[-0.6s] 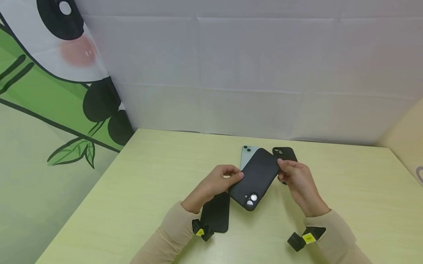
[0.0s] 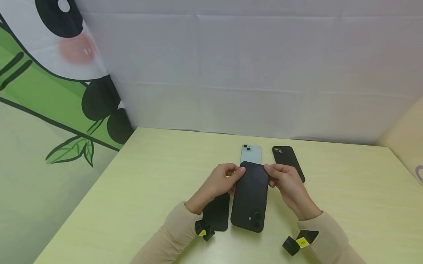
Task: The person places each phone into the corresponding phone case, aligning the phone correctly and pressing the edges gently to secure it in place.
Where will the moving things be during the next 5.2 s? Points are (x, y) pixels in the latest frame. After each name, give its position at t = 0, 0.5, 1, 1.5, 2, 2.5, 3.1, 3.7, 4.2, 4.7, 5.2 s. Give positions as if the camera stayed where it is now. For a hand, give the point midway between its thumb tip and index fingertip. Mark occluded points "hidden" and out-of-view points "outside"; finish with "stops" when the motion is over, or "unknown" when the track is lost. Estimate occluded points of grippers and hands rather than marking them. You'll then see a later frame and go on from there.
black phone case with oval camera cutout: (251, 197) (246, 192) (244, 180) (243, 185) (241, 185) (240, 187) (240, 186) (237, 169) (237, 170) stops
left hand: (239, 174) (233, 168) (225, 162) (221, 160) (219, 160) (218, 160) (218, 161) (211, 151) (209, 156) stops
right hand: (257, 168) (252, 169) (247, 178) (244, 181) (242, 182) (242, 183) (241, 183) (245, 178) (246, 176) (248, 177) (250, 175)

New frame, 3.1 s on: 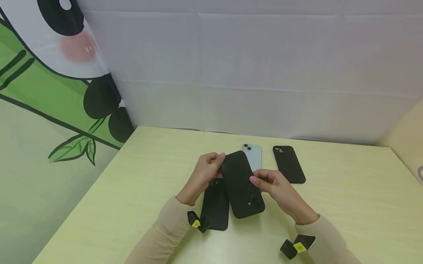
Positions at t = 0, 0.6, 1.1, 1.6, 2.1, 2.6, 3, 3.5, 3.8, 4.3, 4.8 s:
black phone case with oval camera cutout: (243, 184) (239, 167) (240, 168) (241, 169) (243, 169) (247, 165) (260, 166) (267, 171) (269, 181) (268, 173) (266, 176)
left hand: (220, 159) (213, 150) (212, 154) (211, 154) (211, 154) (215, 152) (227, 170) (238, 180) (238, 177) (237, 175) (244, 190)
right hand: (244, 181) (247, 176) (248, 174) (250, 175) (252, 174) (257, 168) (271, 156) (276, 155) (273, 160) (279, 152) (275, 153)

